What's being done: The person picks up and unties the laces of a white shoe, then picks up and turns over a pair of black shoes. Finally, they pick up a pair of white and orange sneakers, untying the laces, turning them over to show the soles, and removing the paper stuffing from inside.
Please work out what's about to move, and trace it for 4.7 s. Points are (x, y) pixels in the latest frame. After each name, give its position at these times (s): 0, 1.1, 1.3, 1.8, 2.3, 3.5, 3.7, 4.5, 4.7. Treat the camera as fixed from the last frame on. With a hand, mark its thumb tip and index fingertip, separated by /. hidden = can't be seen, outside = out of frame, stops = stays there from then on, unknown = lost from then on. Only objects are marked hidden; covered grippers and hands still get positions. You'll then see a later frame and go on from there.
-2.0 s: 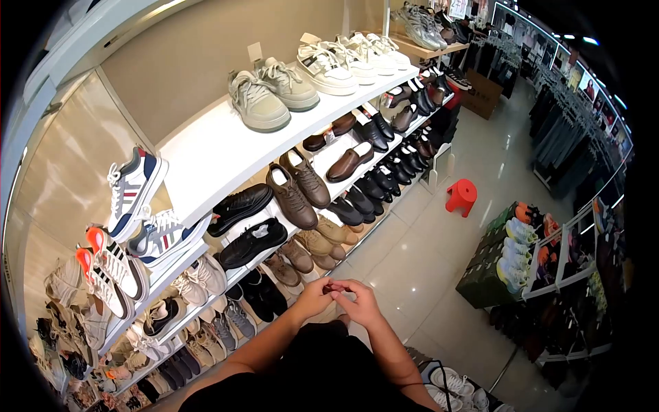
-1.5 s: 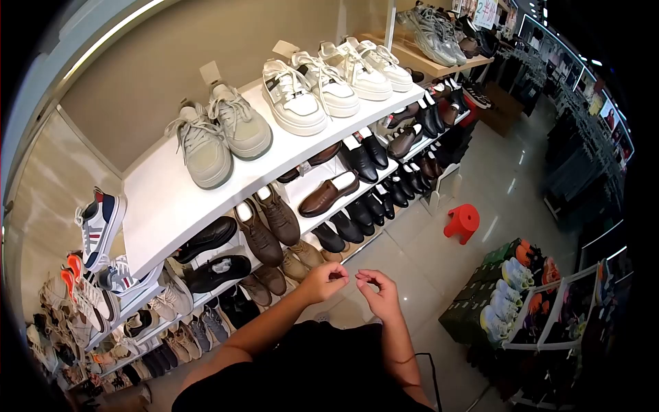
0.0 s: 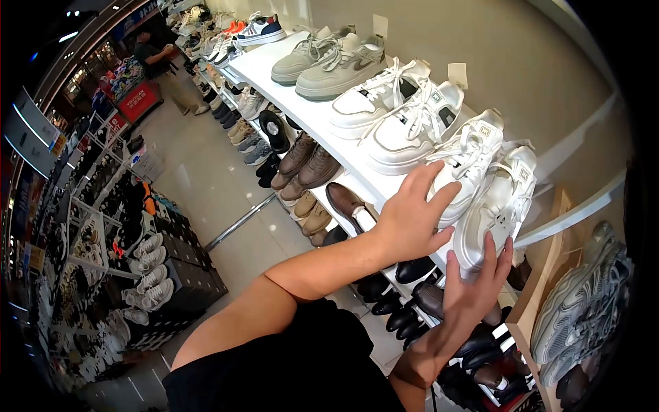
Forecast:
white sneaker with light blue insole: (465, 165) (429, 210) (426, 210) (424, 207) (421, 219) (364, 254) (329, 268) (244, 274) (233, 272)
white sneaker with heel tag and stuffing: (496, 206) (471, 251) (468, 251) (467, 250) (469, 250) (427, 263) (399, 276) (276, 265) (260, 260)
left hand: (449, 229)/(456, 187) (385, 249)/(374, 205) (382, 238)/(379, 210) (387, 251)/(394, 217) (376, 275)/(385, 229) (307, 296)/(351, 258) (285, 249)/(337, 243) (211, 250)/(244, 239) (204, 249)/(232, 238)
right hand: (459, 257)/(488, 235) (432, 333)/(481, 312) (445, 339)/(485, 318) (443, 330)/(473, 299) (447, 327)/(477, 298) (413, 343)/(455, 297) (398, 350)/(435, 302) (262, 321)/(299, 277) (250, 308)/(273, 268)

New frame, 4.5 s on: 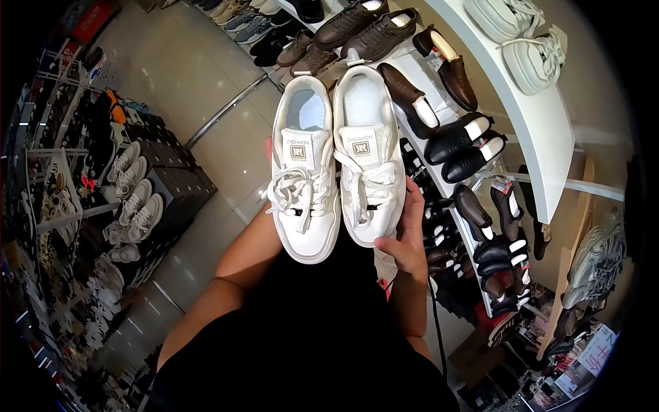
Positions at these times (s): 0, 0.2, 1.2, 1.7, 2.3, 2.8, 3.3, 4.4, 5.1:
white sneaker with light blue insole: (305, 170) (280, 168) (270, 173) (279, 178) (286, 178) (287, 180) (294, 184) (330, 177) (309, 180)
white sneaker with heel tag and stuffing: (368, 157) (337, 150) (324, 146) (332, 161) (338, 162) (332, 176) (342, 181) (376, 168) (350, 173)
left hand: (257, 140)/(313, 120) (240, 142)/(290, 120) (234, 139)/(276, 119) (247, 141)/(292, 126) (259, 139)/(301, 126) (268, 145)/(305, 134) (271, 149)/(311, 138) (299, 143)/(339, 133) (289, 149)/(327, 138)
right hand: (379, 239)/(406, 175) (359, 225)/(386, 163) (277, 184)/(282, 167) (283, 200)/(295, 193) (294, 191)/(291, 179) (321, 174)/(329, 174) (356, 177)/(363, 177) (374, 202)/(383, 196) (335, 214)/(341, 210)

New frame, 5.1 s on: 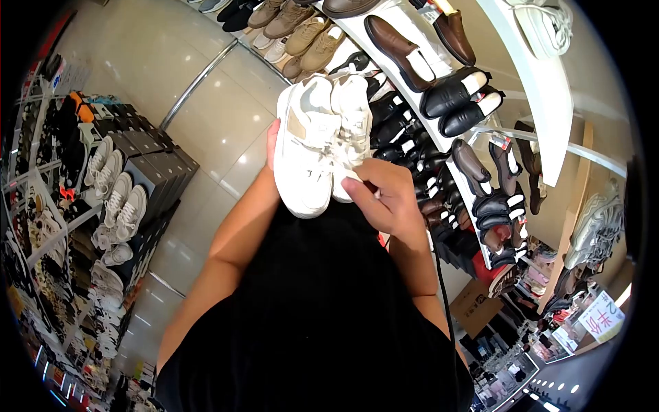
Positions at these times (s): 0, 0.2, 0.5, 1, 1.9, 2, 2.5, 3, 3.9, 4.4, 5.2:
white sneaker with light blue insole: (306, 146) (295, 144) (266, 143) (208, 135) (138, 46) (132, 39) outside outside hidden outside outside
white sneaker with heel tag and stuffing: (351, 134) (344, 125) (321, 121) (270, 112) (187, 26) (179, 19) outside outside hidden hidden hidden
left hand: (279, 114)/(321, 97) (266, 112)/(306, 94) (236, 113)/(273, 95) (177, 109)/(217, 77) (137, 25)/(171, 6) (130, 19)/outside outside outside unknown
right hand: (348, 186)/(354, 181) (309, 171)/(308, 152) (271, 176)/(268, 168) (182, 240)/(203, 233) (92, 6)/outside outside outside unknown

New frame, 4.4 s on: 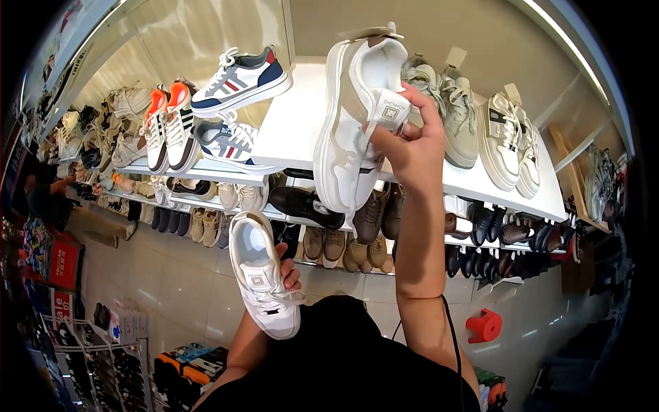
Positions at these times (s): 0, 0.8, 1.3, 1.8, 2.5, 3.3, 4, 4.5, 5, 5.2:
white sneaker with light blue insole: (264, 276) (261, 272) (264, 261) (277, 262) (285, 267) (304, 285) (300, 299) (299, 304) (282, 301) (279, 302)
white sneaker with heel tag and stuffing: (358, 124) (343, 135) (346, 142) stops
left hand: (250, 258)/(284, 245) (251, 250)/(285, 252) (258, 243)/(289, 238) (265, 241)/(293, 237) (283, 260)/(281, 257) (282, 255)/(289, 261) (284, 273)/(289, 273) (261, 260)/(273, 268) (277, 266)/(298, 273) (273, 263)/(295, 269)
right hand: (371, 128)/(391, 93) (345, 119)/(360, 96) (276, 289)/(289, 262) (305, 264)/(302, 256) (302, 268)/(297, 259) (310, 267)/(308, 259) (304, 271)/(317, 261) (303, 279)/(312, 272) (288, 279)/(290, 277) (282, 278)/(285, 273)

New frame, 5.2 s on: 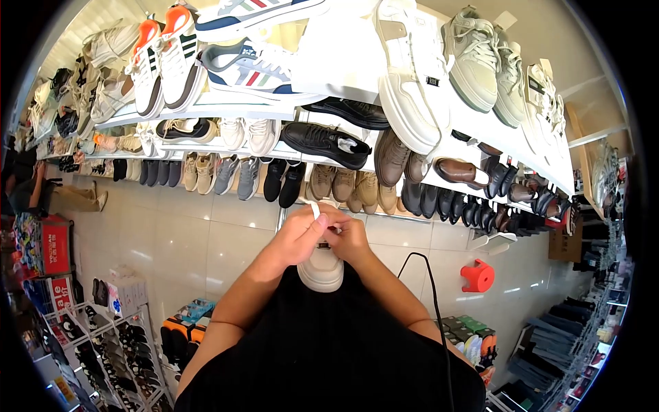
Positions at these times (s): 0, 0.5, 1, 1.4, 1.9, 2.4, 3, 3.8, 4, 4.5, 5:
white sneaker with light blue insole: (320, 257) (320, 245) (324, 234) (319, 228) (327, 220) (328, 219) (330, 225) (334, 220) (332, 221) (325, 212) (341, 65)
left hand: (325, 215)/(344, 219) (331, 244)/(323, 215) (313, 241)/(311, 238) (316, 225)/(310, 216) (320, 228)/(318, 224) (317, 236)/(313, 232) (318, 248)/(310, 244) (328, 270)/(319, 270) (321, 270)/(314, 271) (319, 280)/(311, 278) (262, 153)/(282, 159)
right hand: (316, 227)/(318, 222) (319, 227)/(319, 227) (318, 229)/(322, 231) (316, 229)/(318, 229) (330, 220)/(338, 205) (335, 237)/(329, 232) (343, 247)/(341, 245) (368, 227)/(371, 223) (374, 223)/(376, 219) (320, 277)/(350, 209) (329, 138)/(383, 48)

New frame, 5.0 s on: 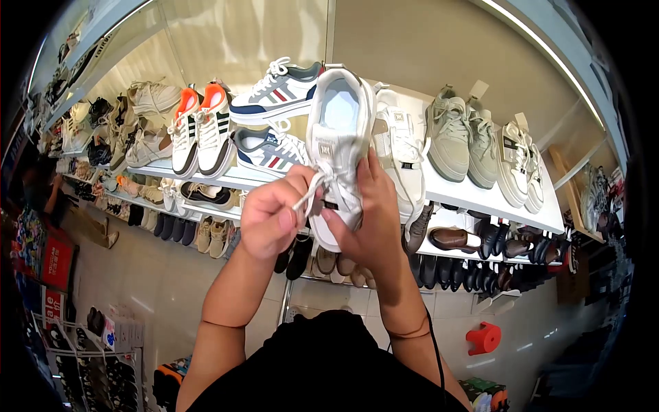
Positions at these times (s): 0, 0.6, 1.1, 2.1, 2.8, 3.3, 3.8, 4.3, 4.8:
white sneaker with light blue insole: (338, 160) (343, 137) (341, 143) stops
white sneaker with heel tag and stuffing: (399, 154) (399, 154) (395, 156) (399, 255) (354, 294) (320, 298) (319, 301) (363, 313) (389, 324)
left hand: (288, 215)/(298, 221) (339, 136)/(330, 119) (391, 143)/(393, 137) (344, 323)/(367, 320) (323, 318)/(329, 315) (289, 308)/(292, 307) (284, 284)/(293, 294) (358, 313)/(367, 317) (403, 323)/(403, 299)
right hand: (329, 212)/(360, 151) (391, 175)/(396, 155) (415, 151)/(414, 152) (379, 307)/(401, 302) (351, 303)/(360, 296) (322, 298)/(325, 293) (329, 301)/(330, 296) (374, 317)/(370, 309) (396, 328)/(392, 321)

